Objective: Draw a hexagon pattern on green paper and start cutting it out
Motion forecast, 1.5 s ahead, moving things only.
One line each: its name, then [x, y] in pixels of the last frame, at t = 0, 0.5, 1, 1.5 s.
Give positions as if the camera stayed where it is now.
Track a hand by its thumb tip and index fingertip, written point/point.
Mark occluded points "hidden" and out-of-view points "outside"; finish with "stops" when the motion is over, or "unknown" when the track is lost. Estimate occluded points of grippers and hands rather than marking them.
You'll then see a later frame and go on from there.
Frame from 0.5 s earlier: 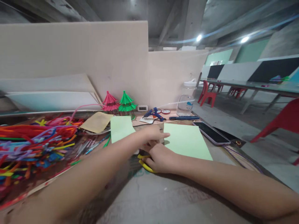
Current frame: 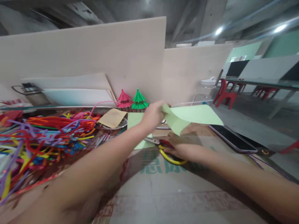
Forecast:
larger blank green paper piece: [192, 116] [148, 126] [103, 137] [90, 159]
printed cardboard sheet: [180, 184] [180, 184] [171, 199] [172, 203]
right hand: [164, 150]/[158, 143] [121, 180]/[117, 183] [94, 197]/[106, 196] [91, 179]/[121, 178]

